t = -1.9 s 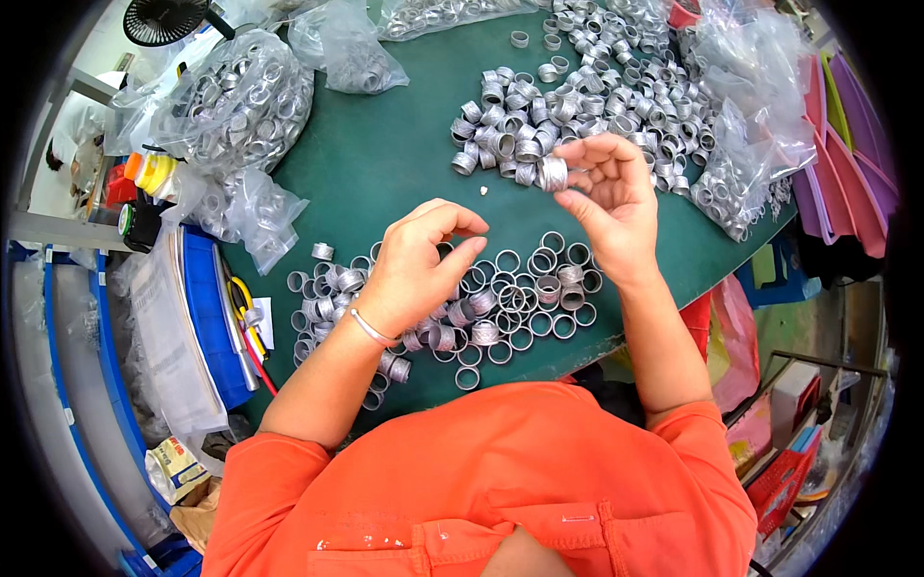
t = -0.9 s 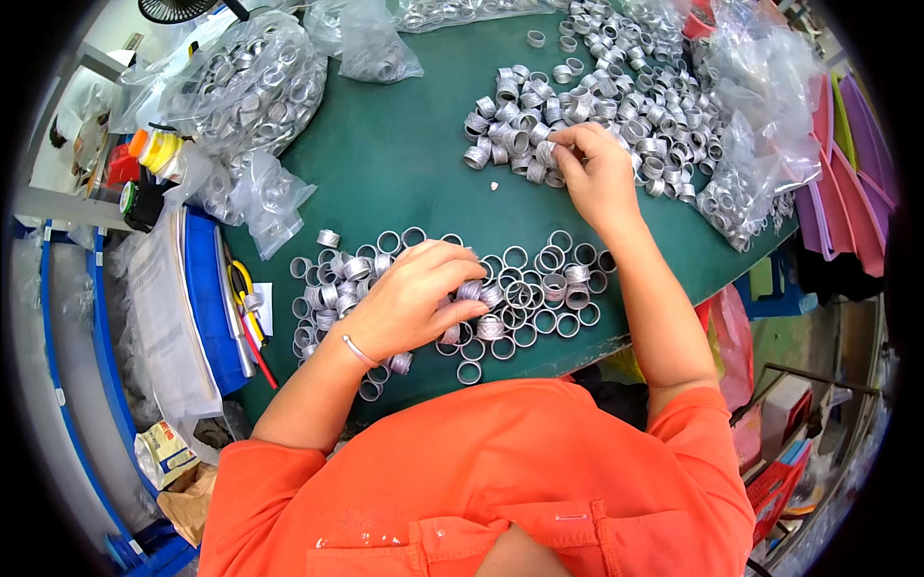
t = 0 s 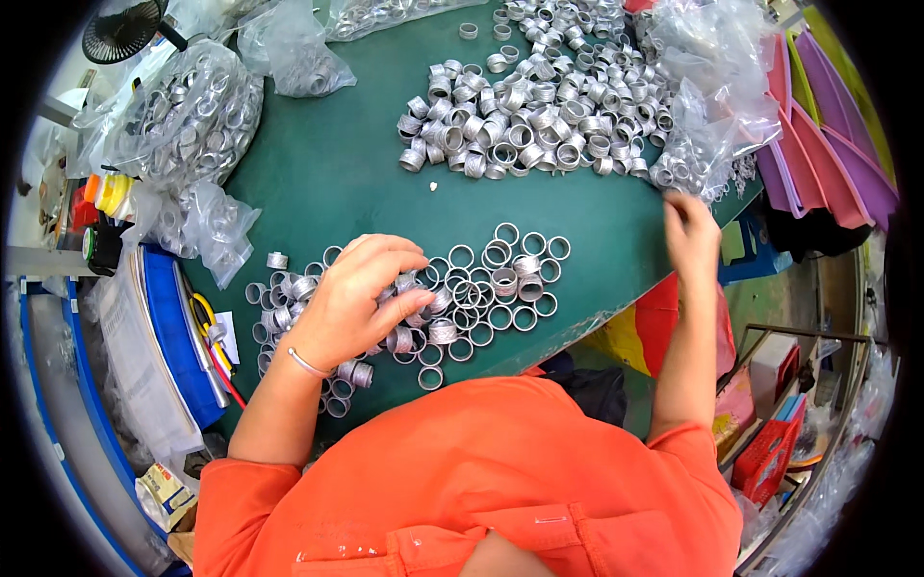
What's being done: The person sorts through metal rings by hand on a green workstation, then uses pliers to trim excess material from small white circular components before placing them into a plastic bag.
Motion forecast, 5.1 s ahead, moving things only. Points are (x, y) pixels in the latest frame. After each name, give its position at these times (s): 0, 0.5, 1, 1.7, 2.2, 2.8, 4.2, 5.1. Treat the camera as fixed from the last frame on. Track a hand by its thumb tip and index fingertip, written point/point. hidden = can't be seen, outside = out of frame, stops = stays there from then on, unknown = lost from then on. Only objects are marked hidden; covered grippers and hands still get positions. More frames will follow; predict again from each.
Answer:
silver metal ring: hidden (591, 124) (558, 221) hidden hidden hidden hidden hidden
silver metal ring: hidden hidden hidden (551, 158) (582, 193) (549, 227) stops
left hand: (424, 299)/(420, 265) (416, 303)/(413, 272) (447, 308)/(452, 258) (470, 314)/(481, 253) (469, 312)/(481, 252) (465, 309)/(474, 249) (451, 308)/(456, 253) (446, 323)/(449, 265)
right hand: (674, 209)/(673, 200) (593, 140)/(595, 130) (578, 201)/(551, 216) (555, 170)/(549, 175) (582, 187)/(566, 192) (565, 223)/(550, 219) (679, 253)/(684, 227) (555, 152)/(571, 131)

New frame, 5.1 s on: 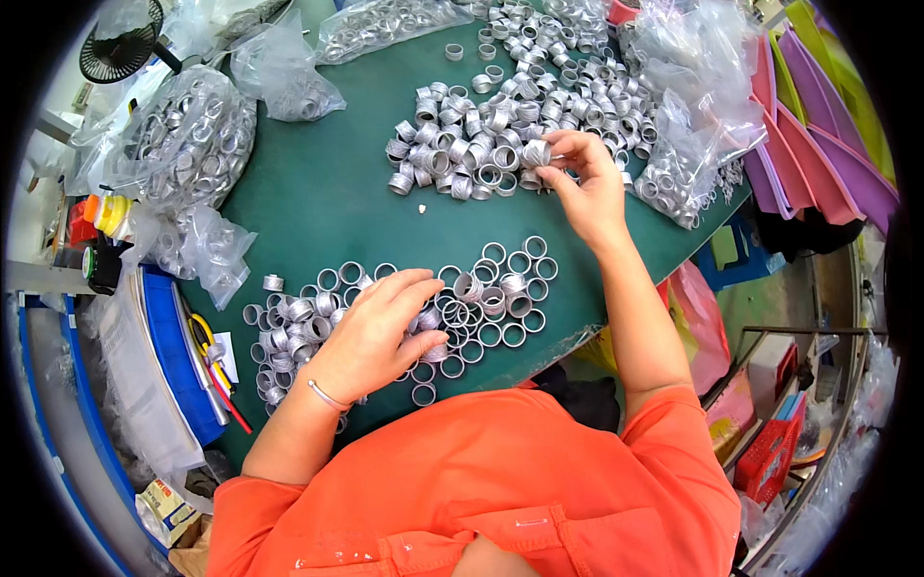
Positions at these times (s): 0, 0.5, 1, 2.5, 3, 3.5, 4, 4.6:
silver metal ring: (536, 153) (574, 192) hidden hidden hidden hidden hidden hidden
silver metal ring: hidden hidden hidden (552, 176) (557, 179) (570, 207) (554, 246) (554, 246)
right hand: (540, 171)/(554, 150) (582, 219)/(593, 174) (672, 272)/(675, 261) (542, 269)/(549, 262) (555, 193)/(567, 183) (586, 215)/(583, 187) (563, 228)/(562, 219) (584, 183)/(589, 170)

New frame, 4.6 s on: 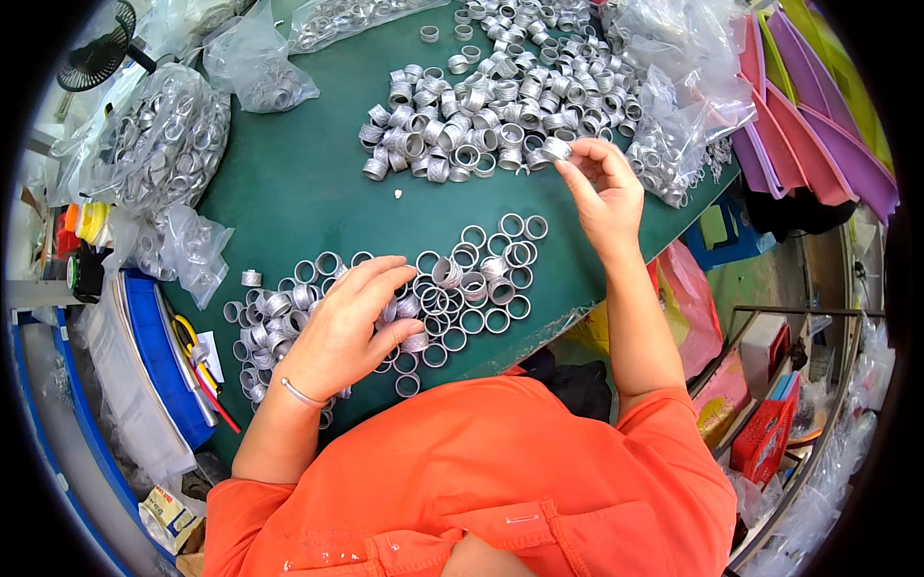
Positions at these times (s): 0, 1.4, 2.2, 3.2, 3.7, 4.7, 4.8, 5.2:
silver metal ring: (556, 149) (543, 267) stops
silver metal ring: hidden hidden hidden hidden (483, 166) (467, 230) (419, 212) hidden
left hand: (410, 326)/(412, 271) (407, 319)/(408, 265) (397, 322)/(392, 267) (433, 196)/(440, 172) (431, 201)/(429, 189) (465, 232)/(471, 206) (421, 221)/(427, 208) (416, 249)/(420, 241)
right hand: (565, 161)/(571, 147) (656, 215)/(653, 208) (527, 172)/(528, 167) (610, 220)/(595, 205) (485, 181)/(496, 173) (511, 183)/(496, 189) (512, 170)/(509, 162) (498, 189)/(501, 182)

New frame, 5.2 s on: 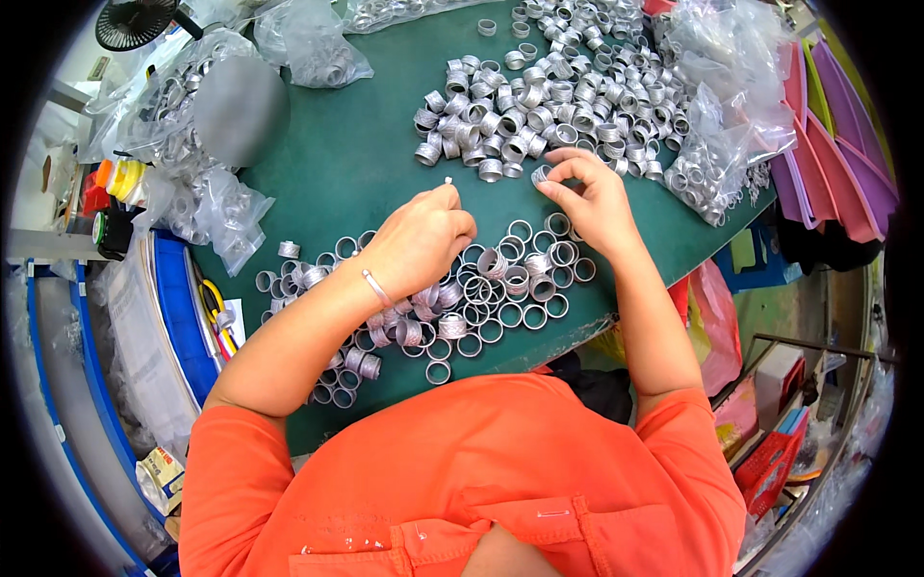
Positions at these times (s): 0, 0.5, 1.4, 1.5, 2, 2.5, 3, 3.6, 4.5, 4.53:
silver metal ring: (543, 176) (560, 188) hidden hidden hidden hidden hidden hidden hidden hidden
silver metal ring: (489, 170) (489, 170) (489, 170) (489, 167) (520, 203) (538, 231) hidden hidden hidden hidden
silver metal ring: hidden hidden hidden hidden hidden hidden (466, 133) (541, 187) hidden hidden
left hand: (460, 238)/(464, 231) (479, 231)/(482, 213) (453, 240)/(455, 222) (453, 239)/(453, 219) (448, 258)/(447, 238) (441, 251)/(449, 228) (441, 256)/(451, 234) (449, 259)/(452, 229) (436, 268)/(435, 238) (435, 269)/(433, 239)
right hand: (545, 187)/(548, 180) (585, 171)/(551, 170) (539, 191)/(535, 178) (505, 173)/(505, 168) (520, 202)/(512, 202) (553, 234)/(540, 235) (478, 151)/(471, 126) (548, 200)/(563, 146) (548, 168)/(552, 153) (538, 168)/(543, 152)

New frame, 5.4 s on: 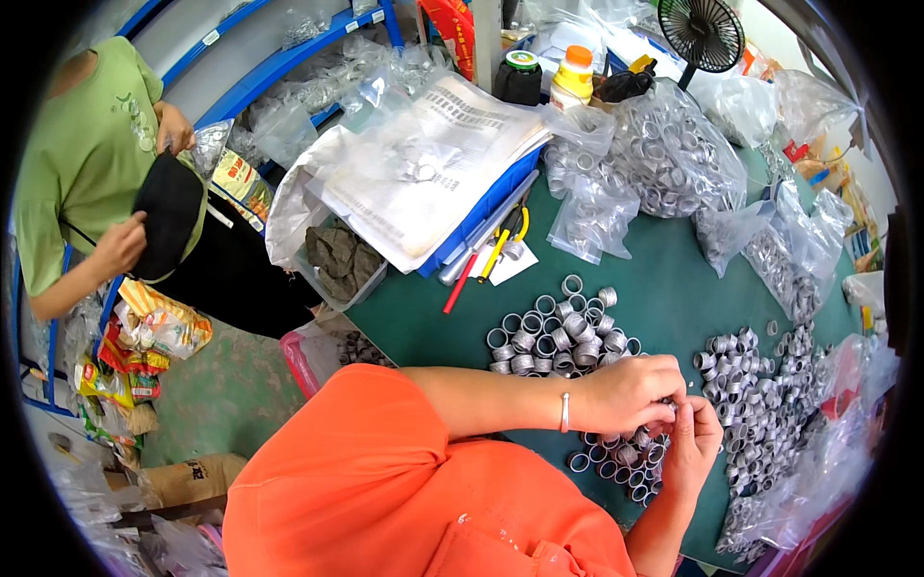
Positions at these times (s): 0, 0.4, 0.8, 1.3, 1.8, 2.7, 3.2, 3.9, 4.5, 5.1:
white toothed circular component: hidden hidden hidden hidden hidden hidden hidden (334, 234) (334, 234) (369, 296)
silver metal ring: (670, 408) (655, 404) (652, 407) (696, 374) hidden hidden hidden hidden hidden hidden
left hand: (668, 414)/(673, 399) (648, 408)/(666, 381) (637, 410)/(650, 400) (609, 372)/(625, 342) (585, 384)/(616, 335) (603, 382)/(630, 333) (592, 373)/(605, 351) (478, 362)/(484, 354) (399, 315)/(409, 294) (344, 291)/(382, 270)
right hand: (679, 407)/(672, 409) (652, 419)/(658, 408) (640, 416)/(661, 392) (700, 375)/(699, 363) (833, 262)/(837, 254) outside (559, 448)/(575, 464) (487, 383)/(497, 392) (492, 383)/(497, 385) (495, 389)/(497, 384)

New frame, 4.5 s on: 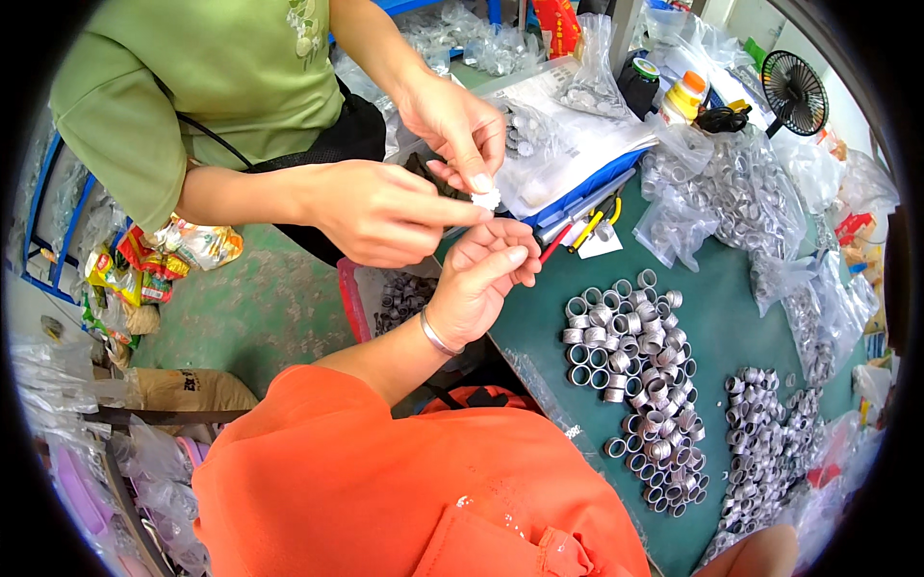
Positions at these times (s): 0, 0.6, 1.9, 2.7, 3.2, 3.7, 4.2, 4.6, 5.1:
white toothed circular component: (487, 198) (489, 223) (573, 280) (521, 278) (490, 276) (507, 291) (525, 290) (574, 276) (581, 285)
yellow-handled pliers: (608, 215) (608, 215) (608, 215) (608, 215) (613, 218) (617, 217) (663, 227) (655, 305) (618, 336)
left hand: (513, 249)/(527, 233) (462, 212)/(502, 205) (562, 287)/(574, 262) (514, 280)/(515, 272) (493, 282)/(490, 275) (510, 296)/(508, 289) (528, 298)/(533, 287) (569, 283)/(579, 263) (577, 292)/(581, 276)
right hand: (585, 337)/(589, 340) (585, 345)/(588, 340) (594, 428)/(590, 410) (635, 290)/(633, 264) (619, 216)/(623, 215) (621, 203)/(626, 209) (669, 235)/(656, 230) (635, 308)/(638, 310) (618, 366)/(626, 318)

